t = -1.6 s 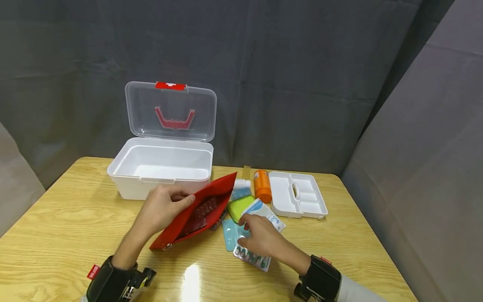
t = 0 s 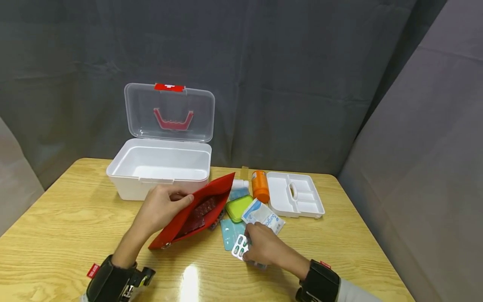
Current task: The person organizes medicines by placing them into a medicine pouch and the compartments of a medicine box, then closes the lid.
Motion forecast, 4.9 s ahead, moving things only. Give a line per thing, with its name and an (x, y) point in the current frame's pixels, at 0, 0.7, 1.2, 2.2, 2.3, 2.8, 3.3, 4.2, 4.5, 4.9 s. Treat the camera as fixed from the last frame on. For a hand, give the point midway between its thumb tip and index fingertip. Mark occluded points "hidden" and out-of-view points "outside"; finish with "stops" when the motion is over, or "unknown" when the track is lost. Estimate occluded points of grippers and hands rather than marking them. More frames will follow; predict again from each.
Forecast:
blister pack of green capsules: (246, 250) (242, 246) (235, 225) (211, 209) stops
right hand: (252, 246) (250, 234) (246, 220) (224, 202) (224, 202) (225, 202) (224, 203) (226, 202) (235, 203) (233, 209)

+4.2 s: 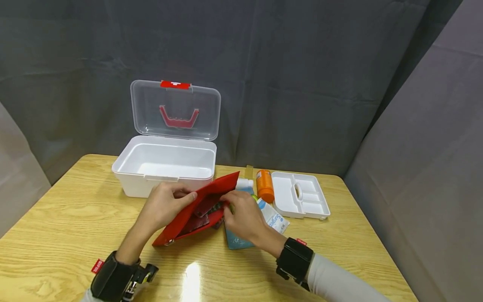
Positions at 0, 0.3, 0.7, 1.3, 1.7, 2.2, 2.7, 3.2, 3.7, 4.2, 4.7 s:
blister pack of orange capsules: (219, 223) (219, 223) (219, 223) (214, 228) (207, 238) (210, 243) (211, 245) (217, 244) (223, 238) (228, 231) (219, 211)
right hand: (230, 201) (239, 203) (238, 208) (220, 222) (219, 233) (219, 233) (220, 231) (228, 229) (232, 224) (234, 218) (229, 201)

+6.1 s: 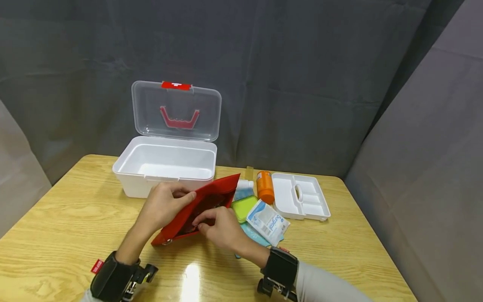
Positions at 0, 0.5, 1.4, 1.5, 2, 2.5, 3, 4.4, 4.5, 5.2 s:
white and blue sachet: (268, 222) (268, 222) (268, 222) (268, 222) (258, 218) (259, 210) (265, 203) (225, 207) (221, 209) (204, 213)
right hand: (206, 223) (211, 217) (255, 210) (257, 213) (266, 223) (270, 216) (278, 204) (248, 203) (244, 205) (225, 209)

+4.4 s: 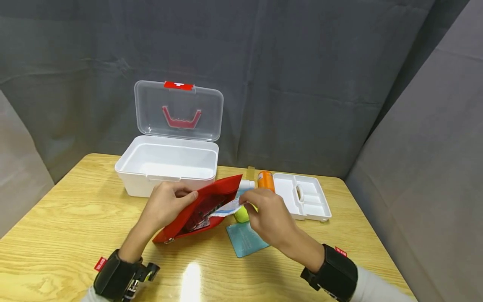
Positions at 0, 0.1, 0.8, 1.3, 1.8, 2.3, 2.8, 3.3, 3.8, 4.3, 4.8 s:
white and blue sachet: (229, 207) (225, 208) (206, 213) (201, 214) (200, 214) (201, 215) (207, 213) stops
right hand: (250, 203) (246, 205) (226, 209) (221, 213) (219, 216) (218, 216) (236, 206) (254, 218) (256, 227) (256, 230) (258, 231)

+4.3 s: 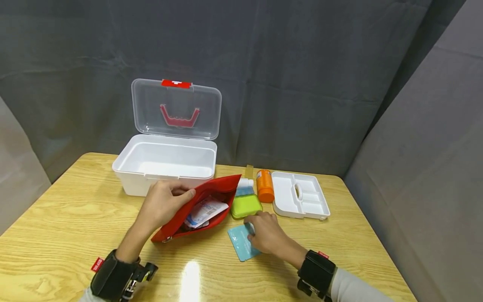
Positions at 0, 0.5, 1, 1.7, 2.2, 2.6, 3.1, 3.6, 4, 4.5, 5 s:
flat teal packet: (245, 241) (249, 242) (256, 243) (255, 232) (248, 217) (238, 206) (215, 212) (206, 214) (206, 214) (202, 215) (202, 212)
right hand: (254, 229) (257, 230) (259, 227) (263, 220) (264, 210) (259, 201) (237, 205) (225, 208) (222, 212) (216, 214) (210, 217)

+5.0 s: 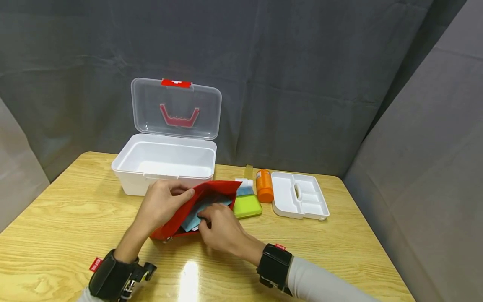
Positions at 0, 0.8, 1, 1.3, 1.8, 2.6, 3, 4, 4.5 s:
lime green pill case: (248, 206) (248, 206) (248, 206) (248, 206) (240, 209) (243, 215) (246, 218) (244, 219) (241, 216)
right hand: (209, 217) (229, 207) (239, 205) (251, 200) (251, 201) (256, 213) stops

